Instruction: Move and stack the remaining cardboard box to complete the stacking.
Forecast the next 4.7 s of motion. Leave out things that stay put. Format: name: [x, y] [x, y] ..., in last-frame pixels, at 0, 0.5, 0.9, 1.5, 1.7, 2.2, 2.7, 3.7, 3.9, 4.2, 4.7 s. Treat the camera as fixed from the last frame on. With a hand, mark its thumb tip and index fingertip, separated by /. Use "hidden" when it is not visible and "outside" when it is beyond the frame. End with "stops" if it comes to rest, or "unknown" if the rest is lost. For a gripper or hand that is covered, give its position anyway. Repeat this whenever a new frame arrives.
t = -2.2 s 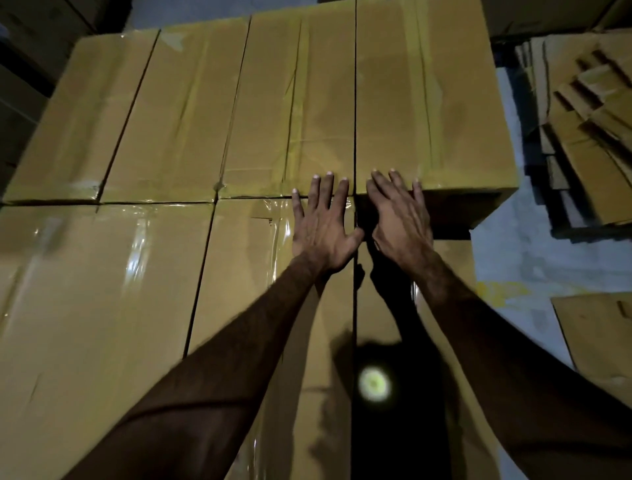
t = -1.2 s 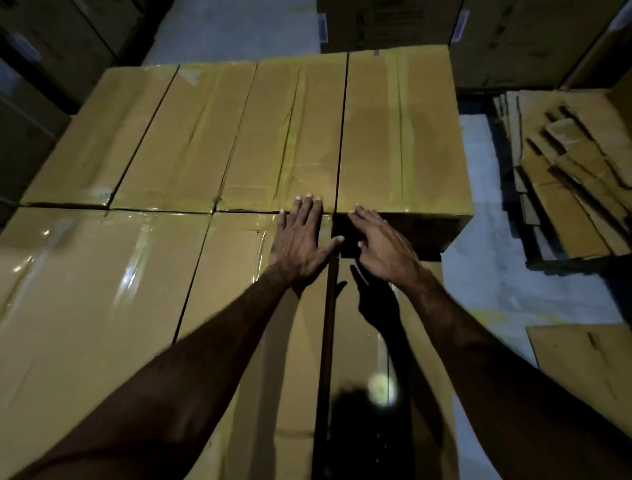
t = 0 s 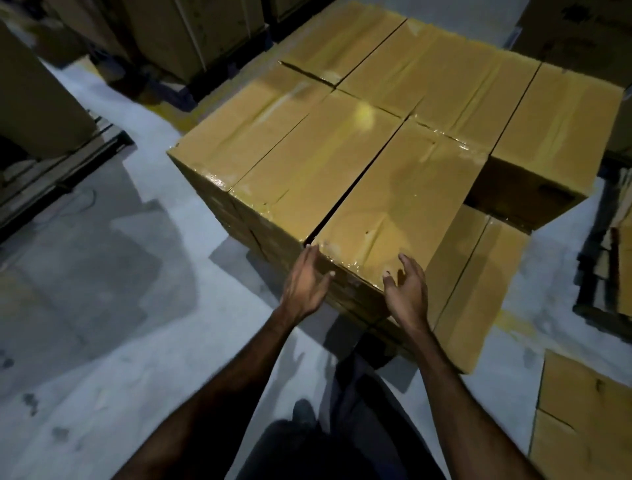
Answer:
left hand: [334, 270]/[314, 245] [305, 268]/[299, 247] [299, 264]/[298, 240] [278, 320]/[275, 281] [282, 344]/[267, 305] [241, 414]/[218, 382] outside outside outside outside outside
right hand: [388, 273]/[402, 253] [388, 306]/[398, 298] [386, 305]/[394, 289] [378, 332]/[404, 314] [354, 342]/[375, 318] [288, 380]/[296, 347] outside outside outside outside outside

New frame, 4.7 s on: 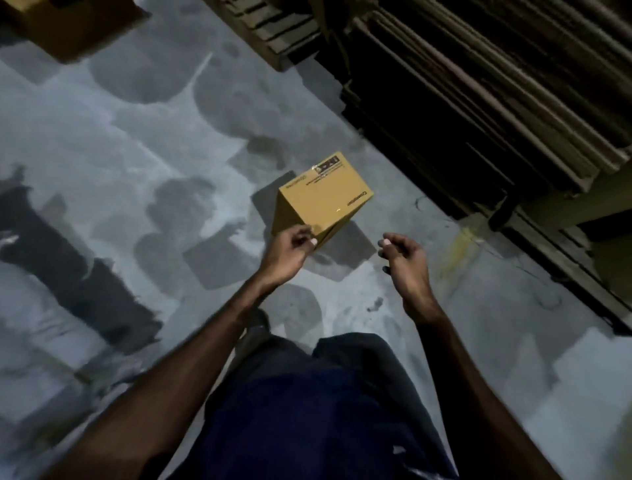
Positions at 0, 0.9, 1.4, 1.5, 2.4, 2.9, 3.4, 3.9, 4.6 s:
Crompton ceiling fan cardboard box: [321, 201] [326, 213] [328, 212] [328, 208] [400, 253] [448, 420] outside outside outside
left hand: [315, 241]/[311, 229] [295, 179]/[285, 201] [295, 162]/[296, 177] [297, 156]/[297, 171] [411, 162]/[392, 169] [542, 396]/[512, 378] outside outside outside
right hand: [386, 241]/[383, 237] [345, 162]/[352, 163] [345, 149]/[343, 166] [351, 144]/[348, 160] [493, 259]/[454, 273] outside outside outside unknown

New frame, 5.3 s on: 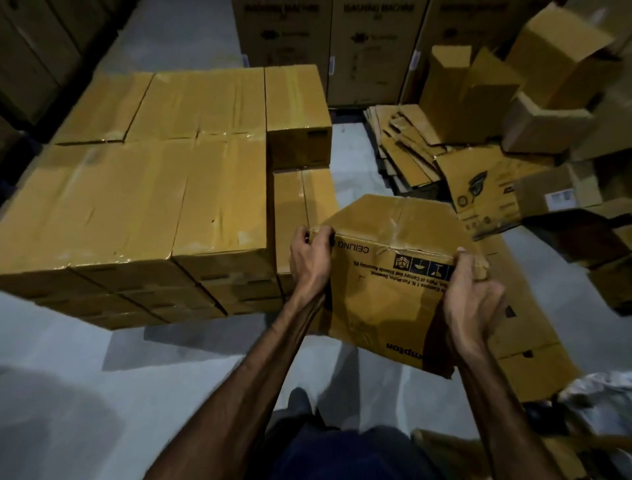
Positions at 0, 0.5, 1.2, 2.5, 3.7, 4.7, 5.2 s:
Crompton ceiling fan cardboard box: [395, 277] [351, 185] [337, 191] [315, 181] [311, 181] [309, 189] [309, 187]
left hand: [327, 224]/[324, 230] [301, 198]/[298, 201] [297, 246]/[298, 230] [283, 234]/[279, 229] [282, 244]/[276, 237] [297, 160]/[277, 151] [298, 155]/[280, 143]
right hand: [470, 248]/[459, 265] [400, 208]/[405, 204] [382, 226]/[386, 212] [352, 228]/[355, 215] [347, 228]/[352, 220] [329, 157]/[331, 157] [325, 148]/[331, 147]

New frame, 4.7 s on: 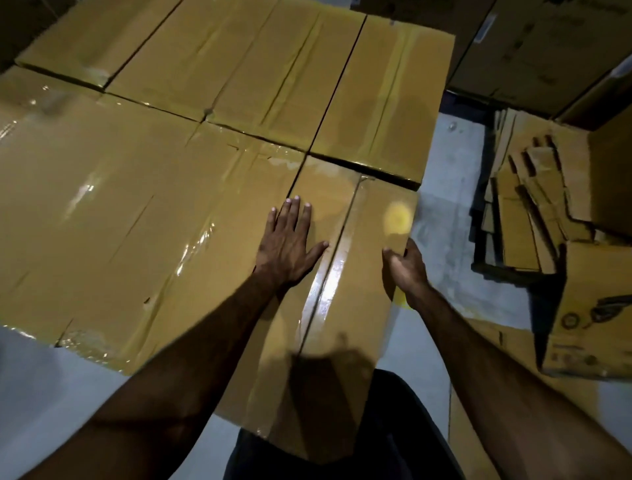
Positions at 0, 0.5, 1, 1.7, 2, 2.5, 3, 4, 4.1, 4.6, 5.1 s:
left hand: [324, 240]/[303, 205] [334, 225]/[315, 189] [334, 224]/[317, 188] [334, 221]/[316, 186] [333, 220]/[314, 185] [333, 220]/[315, 186] [309, 258]/[293, 219] [244, 372]/[228, 329] [243, 374]/[228, 330] [245, 373]/[229, 329] [226, 387]/[218, 340]
right hand: [385, 247]/[391, 240] [389, 222]/[401, 217] [385, 203]/[417, 168] [389, 201]/[417, 172] [385, 198]/[416, 173] [384, 193]/[413, 176] [386, 220]/[408, 198] [344, 379]/[364, 355] [344, 380]/[365, 355] [343, 379]/[368, 354] [345, 404]/[367, 379]

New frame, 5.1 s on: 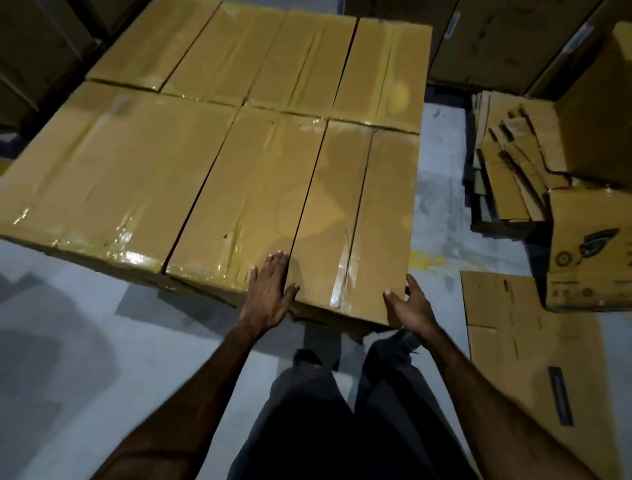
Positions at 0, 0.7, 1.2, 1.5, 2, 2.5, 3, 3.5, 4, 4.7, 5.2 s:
left hand: [297, 282]/[284, 255] [228, 348]/[204, 322] [181, 313]/[148, 283] [174, 305]/[148, 263] [180, 306]/[154, 262] [130, 301]/[112, 265] [90, 289]/[65, 264] [73, 278]/[53, 245] [59, 278]/[45, 242] outside outside
right hand: [388, 289]/[400, 275] [321, 318]/[324, 285] [262, 310]/[269, 271] [257, 304]/[277, 262] [255, 301]/[272, 259] [236, 304]/[245, 270] [157, 291]/[160, 254] [138, 277]/[151, 240] [137, 270]/[149, 240] [20, 206]/[47, 188] outside

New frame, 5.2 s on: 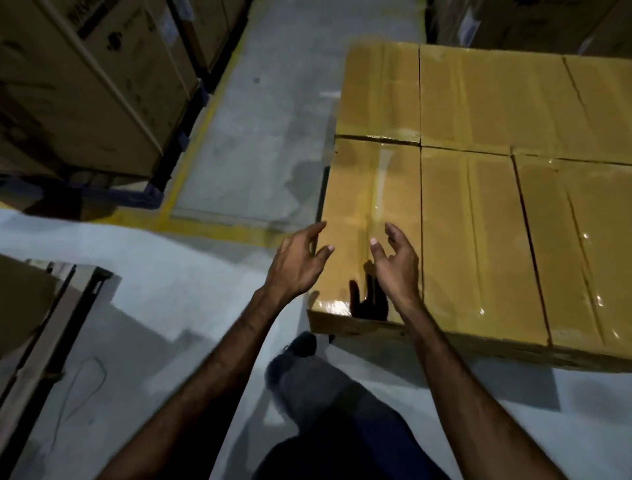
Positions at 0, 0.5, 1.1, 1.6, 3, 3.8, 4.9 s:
left hand: [332, 243]/[323, 219] [312, 168]/[314, 152] [345, 123]/[357, 107] [348, 128]/[362, 118] [377, 61]/[371, 49] [374, 65]/[371, 50] [411, 116]/[432, 106]
right hand: [373, 239]/[388, 224] [348, 179]/[370, 173] [328, 146]/[357, 145] [334, 143]/[358, 147] [345, 114]/[380, 127] [342, 113]/[381, 123] [415, 136]/[438, 155]

